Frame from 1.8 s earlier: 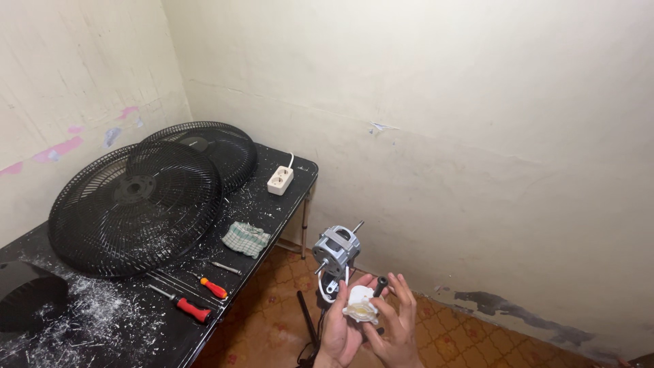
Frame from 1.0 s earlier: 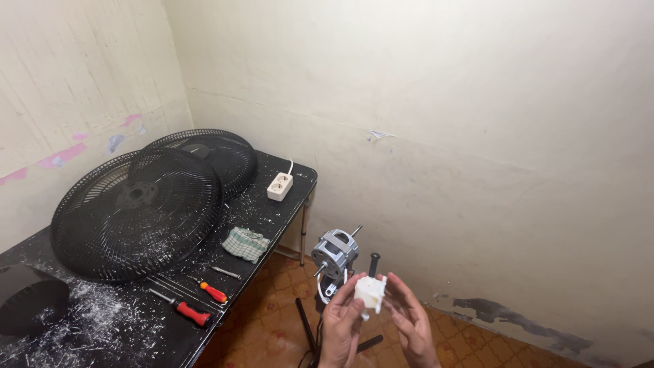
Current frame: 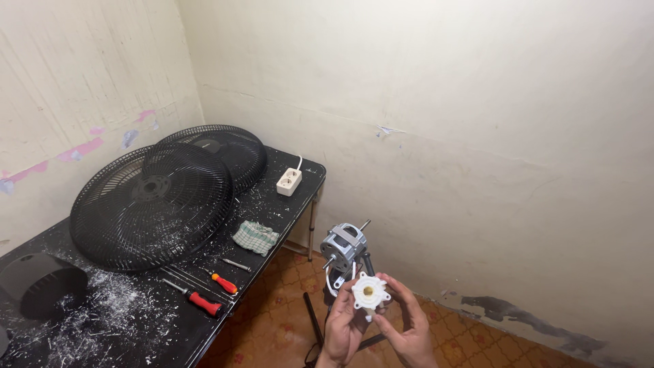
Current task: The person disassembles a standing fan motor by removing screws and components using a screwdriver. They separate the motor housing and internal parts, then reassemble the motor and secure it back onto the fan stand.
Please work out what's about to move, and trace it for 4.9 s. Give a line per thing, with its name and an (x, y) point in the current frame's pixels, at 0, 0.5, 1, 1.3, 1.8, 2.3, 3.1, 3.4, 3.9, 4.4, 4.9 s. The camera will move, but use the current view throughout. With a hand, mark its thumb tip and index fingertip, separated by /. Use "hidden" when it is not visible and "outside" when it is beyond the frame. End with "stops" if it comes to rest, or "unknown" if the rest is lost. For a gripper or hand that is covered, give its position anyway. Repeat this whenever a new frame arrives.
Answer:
white plastic gearbox with black knob: (370, 292) (361, 294) (333, 294) (267, 312) (135, 341) (68, 348) (46, 346) (46, 345) (51, 346) stops
left hand: (350, 296)/(361, 282) (340, 289)/(354, 273) (326, 323)/(326, 287) (271, 349)/(255, 304) (151, 367)/(112, 336) outside/(43, 353) outside/(27, 348) (60, 367)/(27, 348) outside/(30, 347) (49, 347)/(13, 333) (174, 282)/(170, 277)
right hand: (373, 317)/(389, 277) (370, 321)/(382, 284) (350, 302)/(348, 275) (287, 316)/(276, 292) (155, 341)/(141, 318) (121, 349)/(109, 328) (131, 352)/(122, 337) (132, 352)/(124, 341) (131, 354)/(124, 343) (159, 334)/(149, 326) (272, 303)/(268, 296)

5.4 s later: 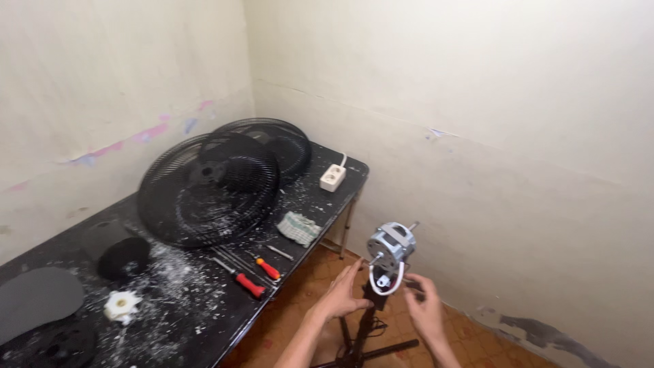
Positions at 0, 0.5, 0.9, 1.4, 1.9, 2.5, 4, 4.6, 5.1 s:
silver fan motor with black stand: (391, 244) (395, 240) (401, 244) (398, 248) (396, 246) (395, 238) (407, 250) (404, 241) (412, 227)
left hand: (372, 307)/(359, 258) (393, 297)/(386, 266) (401, 298)/(387, 267) (400, 307)/(378, 283) (381, 302)/(390, 279) (369, 274)/(358, 260) (417, 329)/(411, 304) (408, 283)/(392, 258) (414, 269)/(400, 248)
right hand: (407, 290)/(409, 276) (392, 296)/(396, 272) (402, 302)/(405, 275) (416, 318)/(407, 295) (401, 310)/(393, 294) (395, 287)/(412, 269) (404, 256)/(400, 224) (403, 254)/(399, 220) (409, 233)/(408, 207)

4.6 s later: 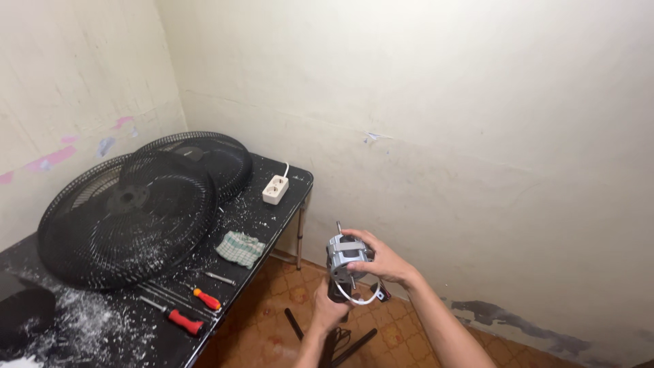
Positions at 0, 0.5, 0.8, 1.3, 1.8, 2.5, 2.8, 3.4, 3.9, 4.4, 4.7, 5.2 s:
silver fan motor with black stand: (348, 256) (356, 240) (353, 238) (357, 241) (358, 223) (362, 222) (367, 230) (377, 263) (374, 274) (362, 274) (361, 278) (362, 270)
left hand: (359, 297)/(342, 272) (364, 281)/(349, 260) (362, 276)/(346, 253) (366, 279)/(350, 257) (368, 265)/(355, 252) (368, 272)/(354, 256) (372, 282)/(357, 265) (379, 310)/(364, 285) (380, 309)/(353, 270) (374, 302)/(362, 285) (370, 312)/(357, 287) (304, 325)/(300, 305)
right hand: (348, 270)/(343, 233) (354, 246)/(352, 218) (391, 236)/(387, 220) (333, 315)/(352, 280) (336, 307)/(351, 274) (336, 311)/(352, 278) (336, 325)/(350, 288) (342, 343)/(349, 314) (415, 285)/(414, 265) (373, 297)/(386, 276) (375, 297)/(384, 260) (373, 290)/(379, 252)

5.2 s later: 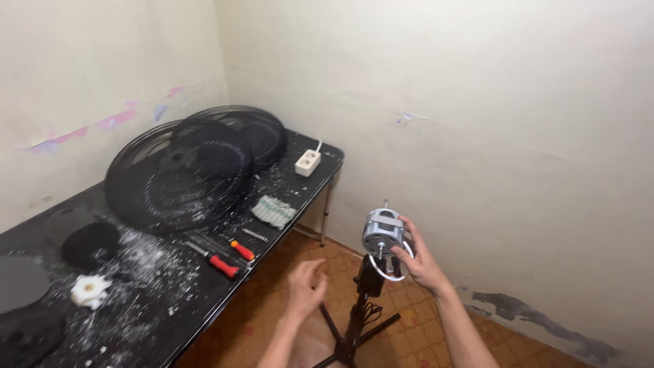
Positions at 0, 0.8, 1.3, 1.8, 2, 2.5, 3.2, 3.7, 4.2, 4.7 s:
small orange and yellow screwdriver: (241, 249) (242, 253) (223, 230) (271, 238) (299, 250) (343, 263) (344, 283) (389, 230) (391, 228) (375, 222)
left hand: (325, 277)/(323, 260) (233, 254)/(242, 248) (230, 231)/(224, 222) (276, 237)/(272, 233) (303, 249)/(298, 249) (347, 261)/(346, 251) (350, 281)/(350, 270) (394, 230)/(385, 219) (406, 243)/(387, 224) (388, 237)/(380, 214)
right hand: (392, 250)/(400, 217) (390, 251)/(398, 220) (390, 253)/(397, 221) (391, 256)/(401, 223) (390, 260)/(401, 225) (381, 267)/(402, 227) (375, 271)/(410, 241) (379, 274)/(383, 260) (367, 299)/(360, 278) (397, 286)/(382, 260)

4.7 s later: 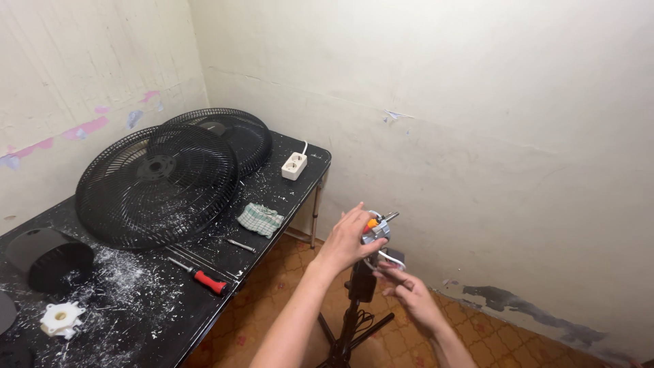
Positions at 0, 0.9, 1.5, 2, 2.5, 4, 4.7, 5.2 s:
small orange and yellow screwdriver: (369, 226) (357, 227) (337, 272) (343, 267) (343, 267) (343, 257) (346, 263) (339, 260)
left hand: (383, 242)/(374, 218) (370, 239)/(365, 211) (338, 272)/(341, 262) (346, 268)/(348, 259) (346, 269)/(348, 258) (350, 261)/(334, 262) (352, 266)/(343, 262) (345, 262)/(335, 259)
right hand: (394, 291)/(377, 264) (384, 268)/(368, 253) (389, 269)/(372, 251) (390, 270)/(373, 252) (390, 270)/(372, 251) (388, 276)/(376, 251) (385, 270)/(381, 251) (372, 278)/(371, 253)

